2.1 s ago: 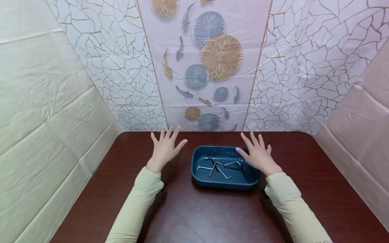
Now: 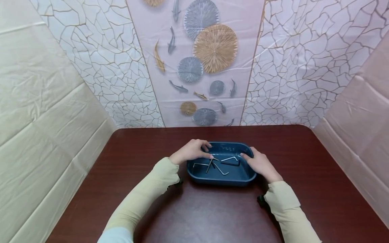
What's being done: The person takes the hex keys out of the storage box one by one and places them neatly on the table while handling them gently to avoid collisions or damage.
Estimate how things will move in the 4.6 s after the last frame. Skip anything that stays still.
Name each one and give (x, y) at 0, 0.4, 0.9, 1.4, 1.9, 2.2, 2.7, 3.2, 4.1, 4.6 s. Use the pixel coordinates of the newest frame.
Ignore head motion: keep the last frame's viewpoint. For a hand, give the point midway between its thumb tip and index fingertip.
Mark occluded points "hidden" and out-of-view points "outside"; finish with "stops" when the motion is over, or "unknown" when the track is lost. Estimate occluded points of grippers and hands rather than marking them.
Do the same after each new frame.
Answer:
brass-colored hex key: (209, 165) (209, 165) (208, 167) (210, 167) (210, 167) (210, 168) (209, 168) (210, 163) (191, 152) (163, 149)
left hand: (216, 152) (218, 154) (219, 157) (220, 160) (220, 163) (220, 163) (220, 161) (220, 155) (200, 142) (171, 139)

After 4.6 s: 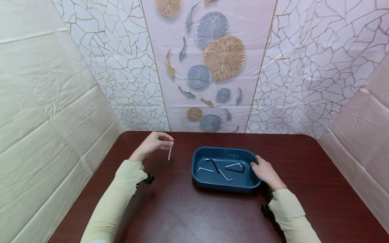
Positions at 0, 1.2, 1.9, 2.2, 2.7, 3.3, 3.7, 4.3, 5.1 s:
brass-colored hex key: (170, 152) (155, 163) (158, 166) stops
left hand: (178, 142) (161, 154) (165, 157) stops

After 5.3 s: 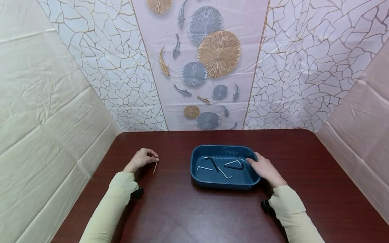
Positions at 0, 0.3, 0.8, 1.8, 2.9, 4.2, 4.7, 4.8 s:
silver hex key: (204, 168) (204, 168) (204, 168) (204, 168) (204, 168) (207, 169) (210, 170) (211, 171)
left hand: (163, 158) (162, 157) (161, 152) (185, 147) (206, 153) (214, 167) stops

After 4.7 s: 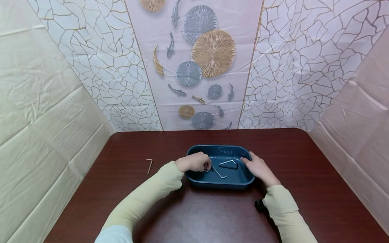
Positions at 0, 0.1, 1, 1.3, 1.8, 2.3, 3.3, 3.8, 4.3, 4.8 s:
silver hex key: (205, 170) (206, 171) (207, 173) (205, 172) (203, 175) (207, 174) (208, 165) (194, 151) (170, 143) (161, 146)
left hand: (210, 168) (211, 169) (210, 168) (203, 167) (203, 168) (208, 169) (212, 158) (197, 145) (174, 137) (164, 139)

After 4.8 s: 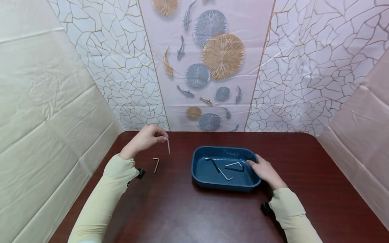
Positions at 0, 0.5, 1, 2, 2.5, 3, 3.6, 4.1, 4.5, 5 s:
silver hex key: (168, 145) (167, 158) (167, 163) stops
left hand: (171, 139) (171, 151) (171, 156) (171, 158) (171, 159) (171, 159) (171, 160) (171, 160) (171, 158) (179, 151)

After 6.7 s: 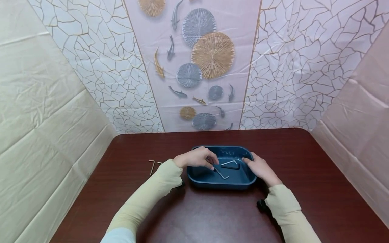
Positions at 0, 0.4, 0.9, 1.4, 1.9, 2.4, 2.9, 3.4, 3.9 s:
silver hex key: (220, 174) (220, 174) (220, 175) (219, 174) (218, 173) (217, 166) (210, 155) (180, 148) (148, 152)
left hand: (220, 166) (222, 172) (224, 173) (223, 173) (221, 172) (221, 165) (212, 154) (183, 149) (153, 154)

